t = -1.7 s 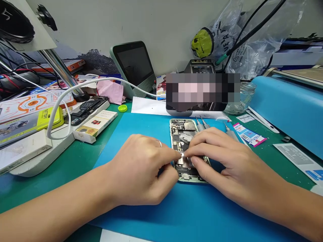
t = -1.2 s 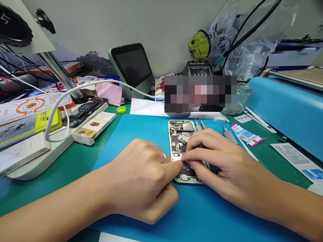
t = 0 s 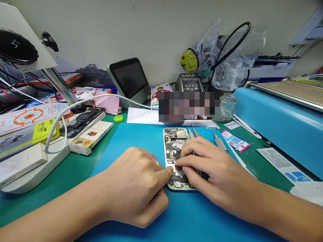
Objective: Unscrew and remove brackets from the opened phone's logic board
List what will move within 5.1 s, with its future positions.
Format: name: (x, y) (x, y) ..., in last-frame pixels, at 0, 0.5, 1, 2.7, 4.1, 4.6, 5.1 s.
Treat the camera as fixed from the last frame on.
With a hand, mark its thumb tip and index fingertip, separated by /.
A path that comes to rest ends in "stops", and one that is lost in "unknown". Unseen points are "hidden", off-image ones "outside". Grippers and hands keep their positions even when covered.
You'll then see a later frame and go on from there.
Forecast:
left hand: (161, 184)/(165, 186) (160, 183)/(161, 187) (162, 182)/(172, 182) unknown
right hand: (183, 162)/(176, 171) (182, 161)/(174, 169) (183, 163)/(175, 171) (203, 149)/(198, 155) (215, 157)/(206, 159) (212, 159)/(198, 159) (209, 162)/(190, 151)

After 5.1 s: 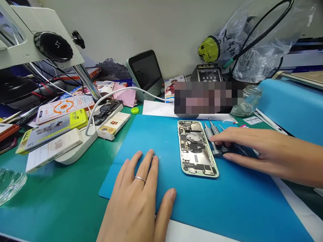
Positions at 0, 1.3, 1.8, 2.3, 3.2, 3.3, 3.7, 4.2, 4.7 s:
tiny metal bracket: (154, 155) hidden hidden hidden (190, 166) (190, 165) (189, 167) hidden hidden
right hand: (225, 155)/(206, 143) (201, 179)/(181, 171) (204, 167)/(190, 163) (196, 158)/(195, 164) (192, 163)/(189, 166) (192, 163)/(188, 165) (193, 162)/(189, 167) (199, 154)/(191, 160) (195, 161)/(188, 163)

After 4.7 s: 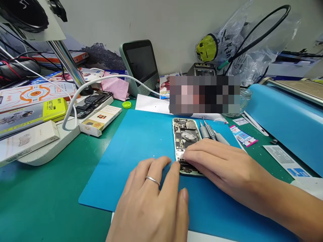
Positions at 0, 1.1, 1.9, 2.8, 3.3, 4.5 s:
left hand: (177, 188)/(180, 161) (176, 194)/(178, 157) (171, 192)/(182, 156) (171, 191)/(182, 156) (192, 205)/(180, 156) (189, 202)/(182, 159)
right hand: (192, 159)/(183, 162) (186, 158)/(179, 161) (185, 154)/(179, 155) stops

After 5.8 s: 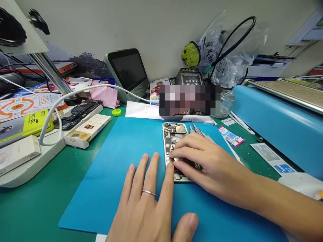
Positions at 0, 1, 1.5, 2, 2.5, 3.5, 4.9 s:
left hand: (177, 203)/(171, 162) (178, 206)/(173, 162) (185, 209)/(173, 163) (186, 209)/(173, 162) (175, 209)/(166, 159) (184, 214)/(175, 163) (180, 211)/(170, 162)
right hand: (174, 159)/(168, 160) (174, 160)/(168, 161) (174, 160)/(168, 161) (174, 160)/(168, 161) (175, 158)/(171, 163) (212, 130)/(212, 139) (209, 157)/(200, 155)

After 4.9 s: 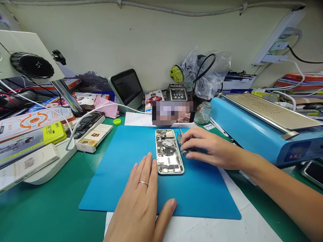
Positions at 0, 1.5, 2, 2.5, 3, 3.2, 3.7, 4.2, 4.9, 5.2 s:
grey precision screwdriver: (180, 140) (171, 144) (177, 154) (179, 156) (180, 155) (179, 155) (180, 155) (179, 155) stops
left hand: (167, 195)/(158, 158) (146, 178)/(152, 182) (153, 178)/(158, 173) (152, 179)/(159, 177) (152, 179)/(158, 178) (150, 178)/(158, 179) (150, 178)/(158, 177) (149, 177)/(157, 176) (150, 179)/(157, 174) (149, 178)/(158, 173)
right hand: (186, 154)/(182, 153) (166, 145)/(170, 125) (171, 156)/(174, 136) (176, 157)/(177, 137) (173, 156)/(177, 136) (172, 157)/(174, 136) (173, 156)/(176, 136) (174, 156)/(178, 135) (170, 155)/(174, 134) (170, 155)/(173, 134)

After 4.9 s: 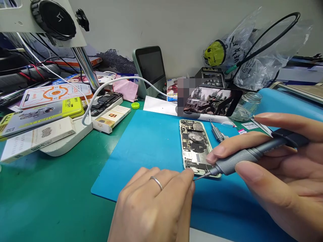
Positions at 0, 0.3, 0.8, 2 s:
left hand: (180, 180)/(193, 177) (179, 179)/(194, 176) (184, 182)/(197, 171) (179, 178)/(192, 177)
right hand: (224, 154)/(261, 118) (223, 154)/(259, 117) (227, 156)/(267, 116) (219, 156)/(250, 120)

